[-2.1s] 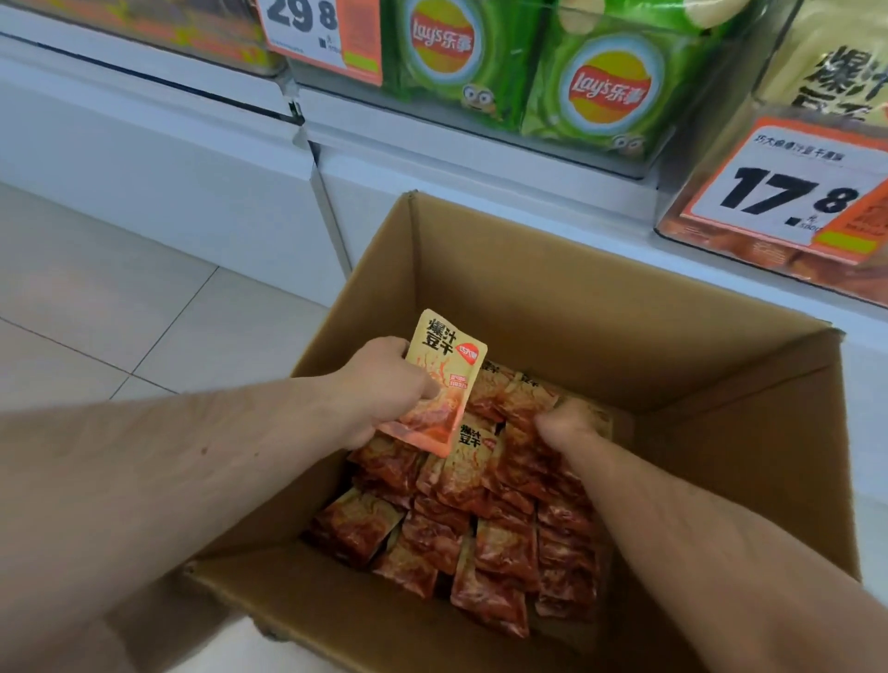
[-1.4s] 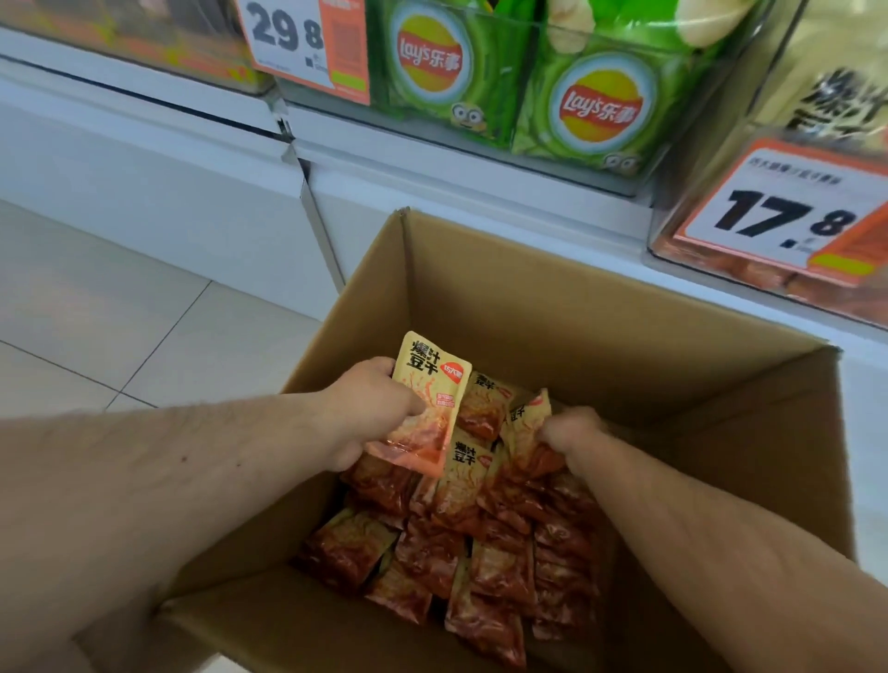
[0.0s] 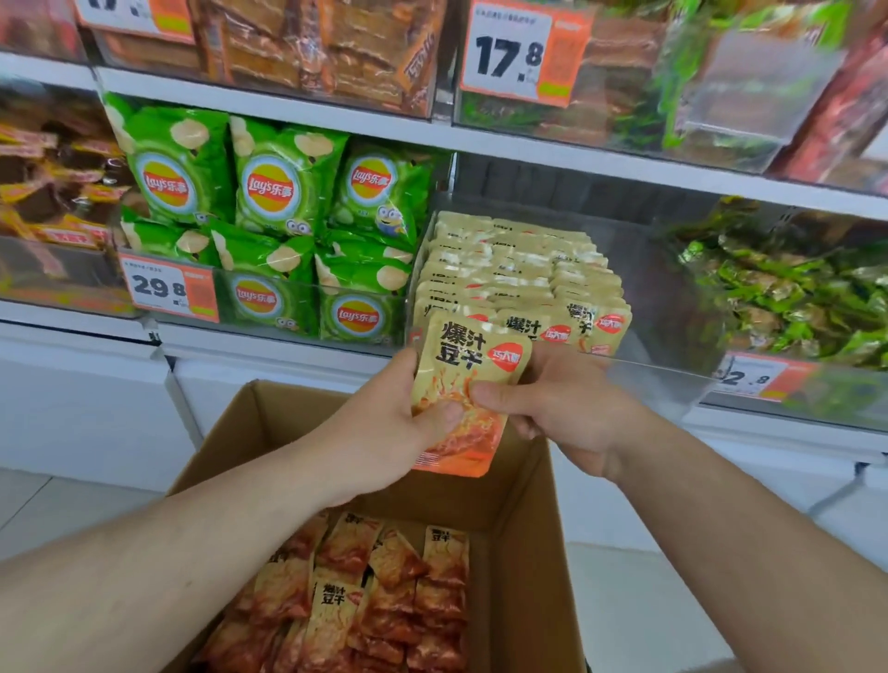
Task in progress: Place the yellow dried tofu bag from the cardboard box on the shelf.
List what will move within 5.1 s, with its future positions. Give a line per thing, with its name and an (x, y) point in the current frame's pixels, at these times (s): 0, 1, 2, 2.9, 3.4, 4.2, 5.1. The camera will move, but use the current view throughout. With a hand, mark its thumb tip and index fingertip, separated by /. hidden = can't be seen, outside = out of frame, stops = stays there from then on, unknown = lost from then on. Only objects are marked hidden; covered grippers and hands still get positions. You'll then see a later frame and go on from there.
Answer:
yellow dried tofu bag: (468, 390) (596, 345) (591, 360) stops
yellow dried tofu bag: hidden hidden hidden hidden (381, 554) (284, 553) (295, 537)
yellow dried tofu bag: (445, 555) (445, 555) (445, 555) (445, 555) (445, 555) (445, 555) (421, 559)
left hand: (460, 400)/(467, 354) (514, 380)/(532, 291) (510, 377)/(533, 289) (322, 554)/(338, 499) (281, 563)/(290, 539) (290, 559)/(295, 545) (288, 545)/(301, 528)
right hand: (465, 390)/(462, 377) (596, 347)/(609, 340) (584, 341)/(617, 348) (406, 519)/(416, 513) (352, 571)/(398, 545) (296, 537)/(321, 536) (424, 561)/(439, 559)

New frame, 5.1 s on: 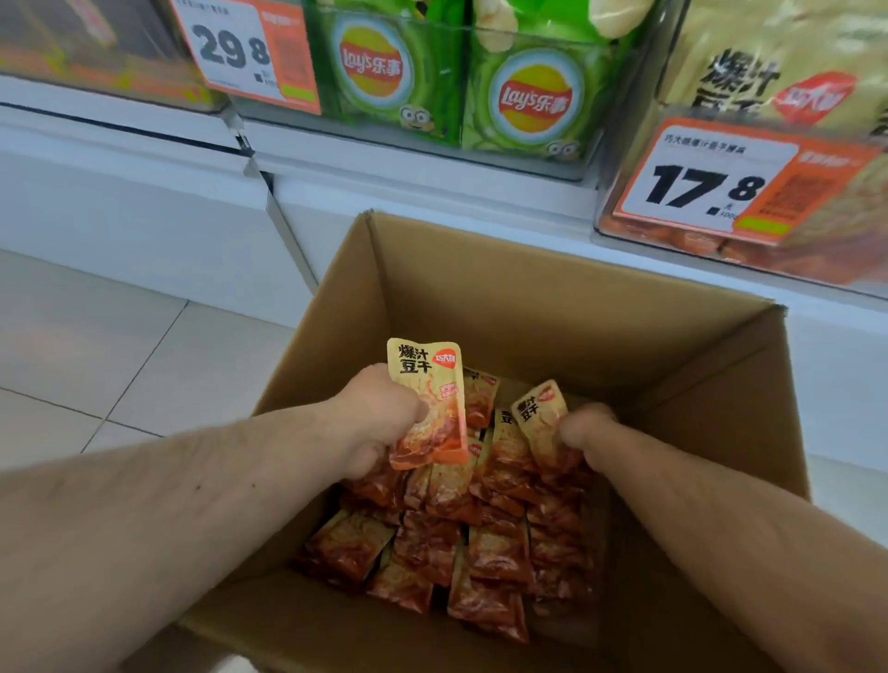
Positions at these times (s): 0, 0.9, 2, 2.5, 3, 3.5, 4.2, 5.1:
yellow dried tofu bag: (545, 427) (582, 340) outside outside outside outside outside outside
left hand: (422, 410)/(434, 393) (567, 413)/(598, 335) outside (844, 244)/outside (829, 240)/outside (824, 240)/outside (839, 272)/outside (490, 384)/(490, 367)
right hand: (550, 431)/(564, 429) (593, 380)/(605, 373) outside outside outside outside outside (546, 447)/(565, 444)

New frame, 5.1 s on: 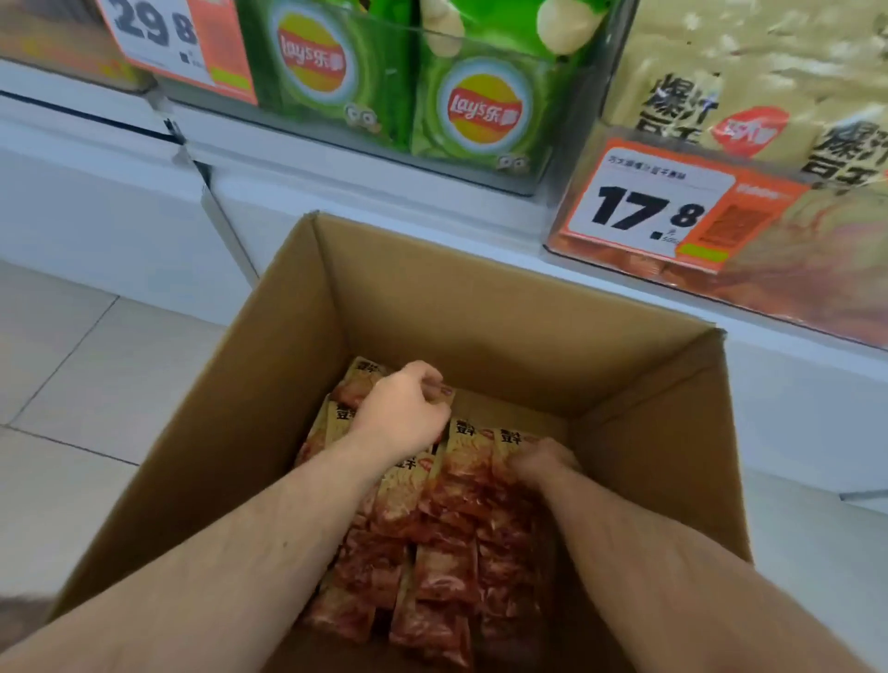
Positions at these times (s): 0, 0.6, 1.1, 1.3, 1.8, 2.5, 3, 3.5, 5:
yellow dried tofu bag: (513, 455) (441, 424) (379, 448) (376, 448) (468, 417) hidden hidden hidden hidden
yellow dried tofu bag: hidden hidden (469, 441) (473, 439) (544, 424) (703, 396) (874, 429) outside outside
left hand: (441, 398)/(442, 380) (422, 404)/(405, 403) (384, 428)/(381, 412) (376, 428)/(376, 416) (479, 365)/(495, 372) (723, 377)/(729, 322) outside outside outside
right hand: (499, 462)/(519, 458) (455, 430)/(448, 437) (435, 440)/(486, 451) (471, 436)/(484, 443) (550, 414)/(538, 404) (719, 422)/(780, 414) (880, 469)/(850, 321) outside outside

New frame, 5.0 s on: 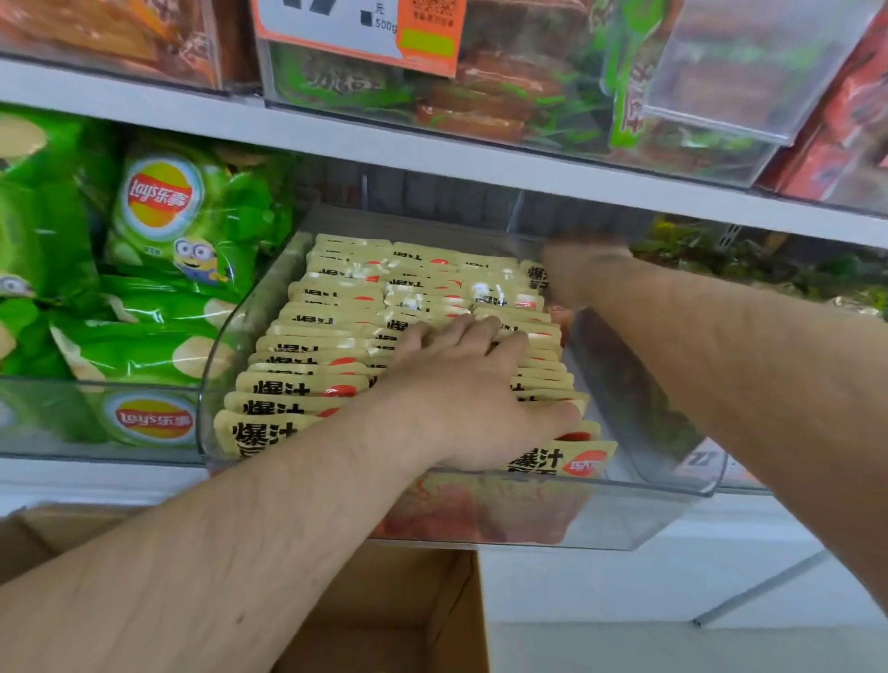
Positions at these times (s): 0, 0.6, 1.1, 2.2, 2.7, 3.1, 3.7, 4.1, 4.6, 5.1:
left hand: (573, 398)/(531, 322) (574, 398)/(529, 323) (574, 393)/(534, 313) outside outside outside outside outside outside outside/(385, 668)
right hand: (560, 287)/(561, 289) (573, 276)/(566, 282) (564, 283)/(574, 275) outside outside outside outside outside outside outside/(368, 671)

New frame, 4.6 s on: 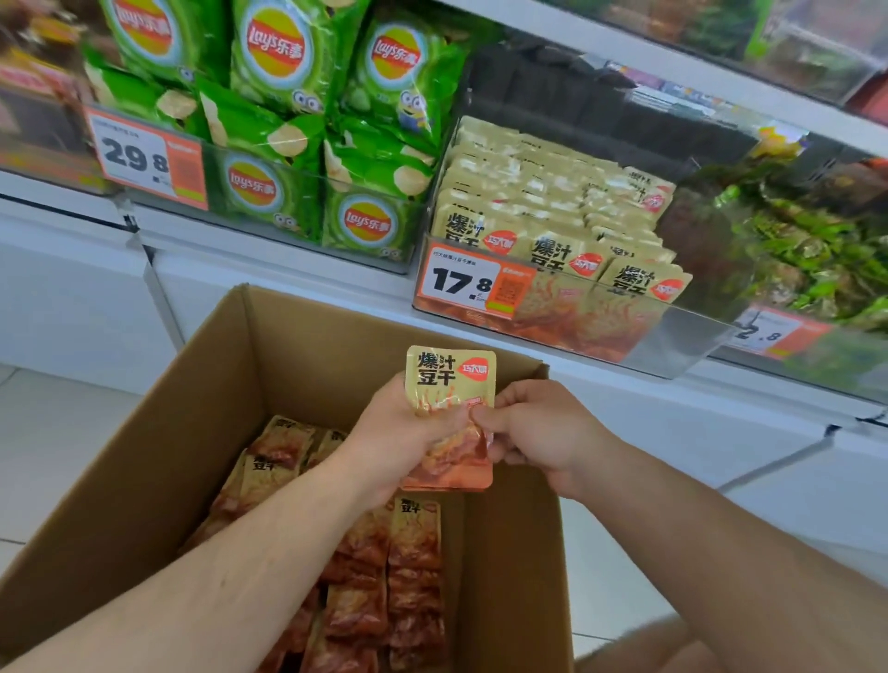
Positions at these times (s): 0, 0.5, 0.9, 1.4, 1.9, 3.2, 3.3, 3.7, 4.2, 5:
yellow dried tofu bag: (450, 418) (510, 420) (564, 395) (776, 266) (712, 229) (640, 204) (648, 204) stops
yellow dried tofu bag: (415, 531) (415, 531) (415, 531) (415, 531) (415, 531) (415, 531) (415, 531) (415, 531) (415, 531) (416, 480)
left hand: (469, 413)/(465, 387) (521, 430)/(523, 371) (584, 411)/(588, 320) (663, 221)/(649, 181) (631, 234)/(616, 200) (627, 234)/(615, 201) (632, 232)/(616, 201) (626, 236)/(622, 172) (369, 394)/(374, 375) (346, 439)/(344, 427)
right hand: (467, 410)/(486, 417) (507, 420)/(511, 373) (562, 399)/(556, 362) (780, 249)/(796, 260) (724, 219)/(740, 211) (664, 200)/(667, 173) (664, 207)/(679, 167) (633, 180)/(645, 177) (413, 426)/(420, 423) (426, 493)/(431, 492)

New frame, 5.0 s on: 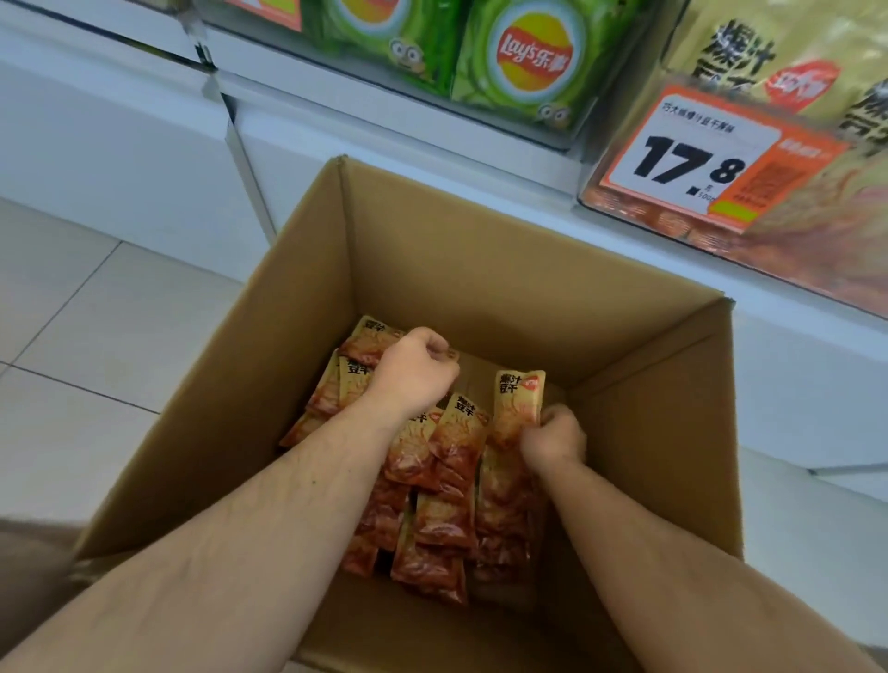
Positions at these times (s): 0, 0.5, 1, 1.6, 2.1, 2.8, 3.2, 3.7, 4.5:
yellow dried tofu bag: (516, 408) (420, 359) (416, 372) (489, 367) hidden hidden hidden hidden hidden
yellow dried tofu bag: hidden (503, 466) (470, 429) (597, 383) (631, 371) outside outside outside outside
left hand: (451, 360)/(448, 345) (432, 345)/(424, 333) (418, 368)/(415, 352) (488, 374)/(509, 345) (600, 358)/(602, 315) outside outside outside outside
right hand: (527, 424)/(533, 424) (480, 384)/(478, 393) (459, 436)/(477, 439) (603, 364)/(605, 381) (612, 348)/(640, 363) (846, 398)/(840, 299) outside outside outside

